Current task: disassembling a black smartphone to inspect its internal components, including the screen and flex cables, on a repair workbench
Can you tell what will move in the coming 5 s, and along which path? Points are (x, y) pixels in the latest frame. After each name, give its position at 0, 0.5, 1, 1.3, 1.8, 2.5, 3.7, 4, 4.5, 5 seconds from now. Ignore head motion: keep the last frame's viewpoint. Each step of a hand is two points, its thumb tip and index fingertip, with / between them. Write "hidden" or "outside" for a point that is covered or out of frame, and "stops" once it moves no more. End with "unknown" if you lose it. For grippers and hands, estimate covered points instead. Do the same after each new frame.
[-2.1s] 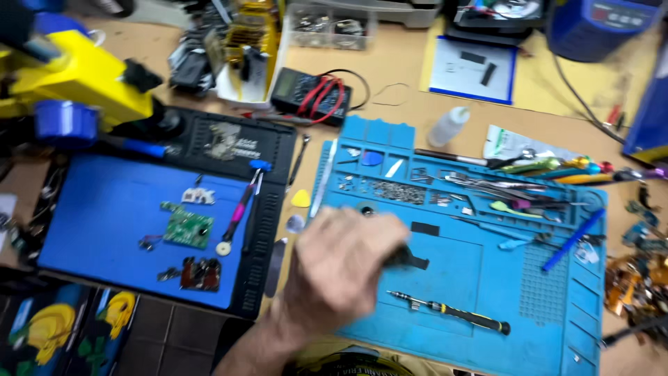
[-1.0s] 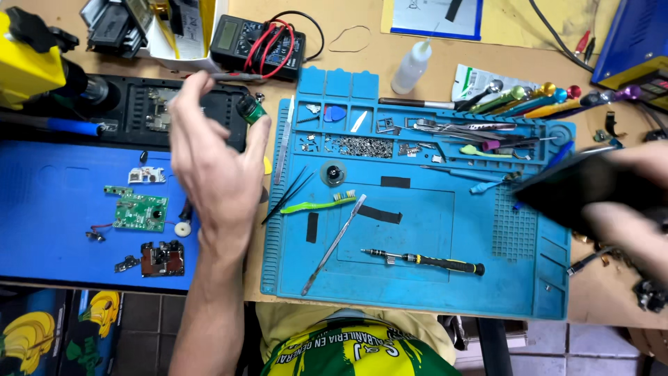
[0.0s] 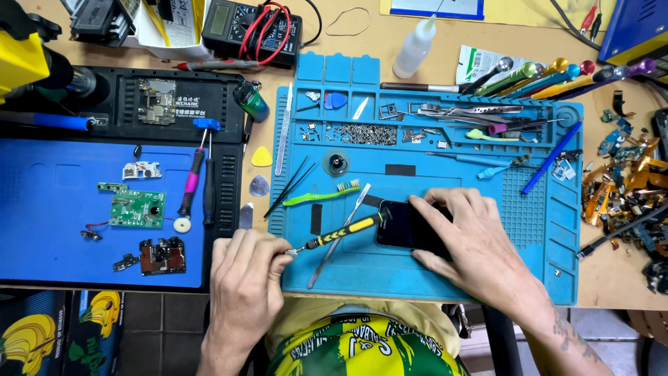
black smartphone: (415, 227) (412, 228) (412, 228) (412, 228) (405, 235) (405, 252) (408, 254) stops
suction cup with metal ring: (336, 163) (366, 196) (400, 233) (396, 229) (425, 241) hidden hidden hidden hidden hidden
black and yellow screwdriver: (334, 236) (320, 221) (323, 211) (341, 212) stops
left hand: (293, 252)/(290, 256) (289, 239)/(285, 238) (355, 246)/(346, 227) (350, 242)/(341, 225) (420, 287)/(421, 193) (411, 301)/(456, 242) (395, 295)/(455, 246) stops
right hand: (416, 254)/(411, 197) (324, 165)/(339, 154) (402, 241)/(396, 220) (397, 235)/(395, 220) (427, 256)/(426, 235) (428, 286)/(429, 260) (429, 287)/(430, 271) stops

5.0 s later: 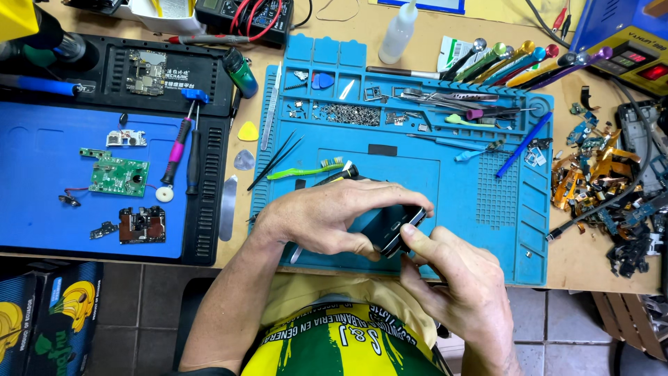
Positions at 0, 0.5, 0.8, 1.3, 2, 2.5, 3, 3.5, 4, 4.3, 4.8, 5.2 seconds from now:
black smartphone: (390, 229) (388, 224) (386, 213) (382, 205) (381, 199) (384, 195) (381, 198) (380, 215) (387, 225) (390, 224) (384, 220) (390, 223)
suction cup with metal ring: hidden hidden (402, 228) (396, 220) (380, 188) (384, 189) (396, 204) hidden hidden hidden hidden hidden
left hand: (368, 258)/(428, 209) (372, 255)/(425, 206) (384, 253)/(419, 197) (388, 254)/(416, 184) (368, 229)/(392, 148) (373, 230)/(397, 148) (392, 239)/(408, 163) (375, 243)/(415, 189) (380, 243)/(414, 196) (375, 243)/(412, 197) (380, 239)/(413, 193) (365, 241)/(406, 194)
right hand: (407, 256)/(405, 232) (406, 256)/(403, 224) (416, 255)/(444, 217) (396, 239)/(417, 209) (420, 228)/(435, 210) (410, 229)/(424, 210) (395, 219)/(402, 204) (406, 237)/(409, 214) (404, 242)/(406, 212) (402, 240)/(404, 218) (400, 238)/(402, 217) (405, 240)/(415, 210)

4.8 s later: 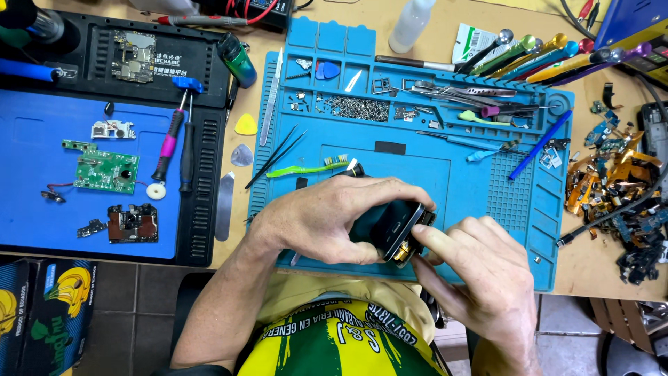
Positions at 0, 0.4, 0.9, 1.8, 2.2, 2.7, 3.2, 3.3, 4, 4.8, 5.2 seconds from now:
black smartphone: (395, 229) (396, 231) (391, 226) (403, 207) (399, 224) (401, 227) (393, 210) (391, 205) (400, 197) (397, 217) (388, 223)
suction cup with metal ring: hidden hidden hidden (425, 219) (422, 216) (423, 207) (445, 201) (442, 212) (410, 232) (410, 216) (399, 224)
left hand: (391, 253)/(430, 206) (375, 253)/(421, 206) (373, 249)/(421, 200) (387, 243)/(420, 178) (397, 259)/(418, 199) (400, 246)/(422, 204) (398, 238)/(409, 185) (396, 234)/(404, 181) (399, 232)/(414, 171) (397, 243)/(414, 174) (372, 243)/(408, 187)
right hand: (412, 251)/(416, 230) (416, 251)/(431, 222) (410, 249)/(436, 223) (399, 235)/(443, 167) (425, 228)/(455, 176) (414, 221)/(431, 199) (438, 212)/(440, 189) (440, 221)/(438, 198) (405, 244)/(406, 230) (469, 255)/(434, 210) (412, 256)/(415, 232)

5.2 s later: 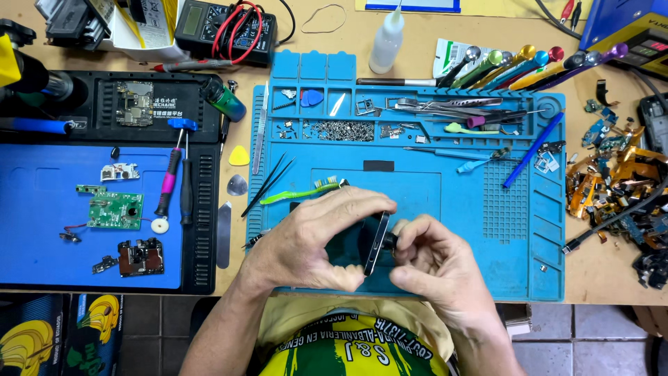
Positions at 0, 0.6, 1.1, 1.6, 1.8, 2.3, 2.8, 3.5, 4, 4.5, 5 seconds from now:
black smartphone: (375, 242) (379, 236) (379, 237) (379, 237) (382, 237) (380, 237) (383, 233) (390, 257) (396, 260) stops
suction cup with metal ring: (388, 241) (393, 231) (393, 242) (394, 245) (394, 251) hidden hidden (404, 262) (411, 274) hidden hidden
left hand: (362, 262)/(389, 206) (383, 276)/(391, 200) (381, 279)/(396, 198) (381, 279)/(401, 204) (383, 276)/(401, 202) (378, 277)/(401, 204) (377, 294)/(404, 200) (368, 276)/(428, 235) (395, 301)/(434, 240) (392, 311)/(434, 247) (393, 309)/(433, 249)
right hand: (402, 273)/(406, 248) (389, 244)/(401, 228) (381, 252)/(397, 243) (384, 254)/(400, 247) (382, 260)/(399, 253) (387, 253)/(399, 253) (396, 251)/(395, 242) (413, 304)/(409, 290) (414, 282)/(421, 259) (417, 278)/(418, 258) (419, 278)/(416, 260)

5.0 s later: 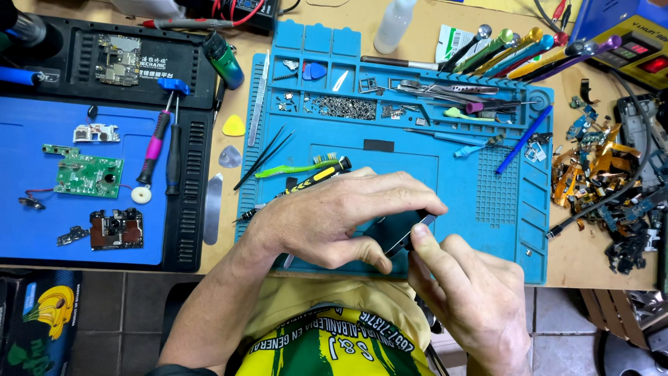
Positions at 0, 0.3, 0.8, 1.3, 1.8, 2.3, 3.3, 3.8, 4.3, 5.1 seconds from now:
black smartphone: (401, 231) (402, 231) (402, 232) (400, 227) (403, 234) (409, 235) (392, 221) (383, 214) (386, 196) (374, 198)
suction cup with metal ring: hidden hidden hidden (421, 237) hidden hidden hidden hidden (430, 204) (374, 198)
left hand: (398, 273)/(440, 213) (398, 273)/(439, 212) (385, 268)/(424, 201) (378, 256)/(431, 201) (389, 265)/(422, 193) (374, 261)/(412, 190) (357, 247)/(390, 178) (341, 238)/(362, 162) (371, 224)/(384, 154) (366, 229)/(377, 163)
right hand: (418, 250)/(418, 229) (417, 251)/(418, 230) (423, 260)/(414, 232) (402, 271)/(437, 238) (420, 264)/(443, 250) (426, 254)/(453, 254) (425, 248)/(459, 245) (439, 234)/(459, 237) (436, 203)/(460, 201) (384, 213)/(381, 185)

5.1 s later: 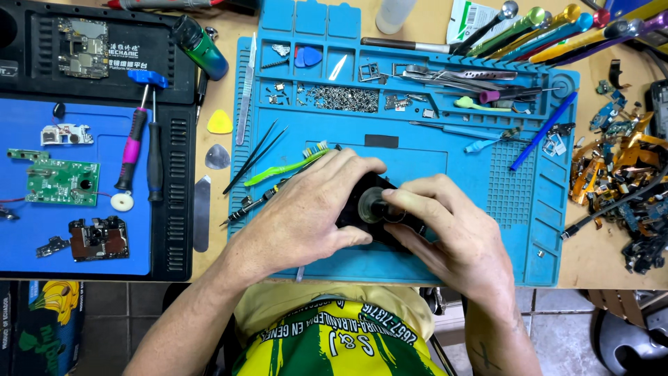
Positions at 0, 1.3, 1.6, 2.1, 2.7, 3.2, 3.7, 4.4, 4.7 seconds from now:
black smartphone: (378, 209) (392, 216) (392, 220) (392, 224) (387, 230) (384, 237) stops
suction cup with metal ring: (378, 206) (473, 206) (473, 205) (481, 210) stops
left hand: (369, 241)/(382, 170) (358, 242)/(380, 178) (355, 242)/(384, 188) (363, 244)/(382, 197) (376, 260)/(367, 213) (377, 272)/(357, 223) (375, 260)/(357, 210) (348, 226)/(340, 211) (348, 230)/(352, 208)
right hand: (389, 226)/(387, 197) (443, 217)/(443, 197) (440, 213)/(443, 201) (461, 229)/(456, 224) (444, 233)/(440, 222) (414, 261)/(433, 221) (406, 265)/(433, 221) (414, 253)/(433, 221) (414, 252)/(431, 222)

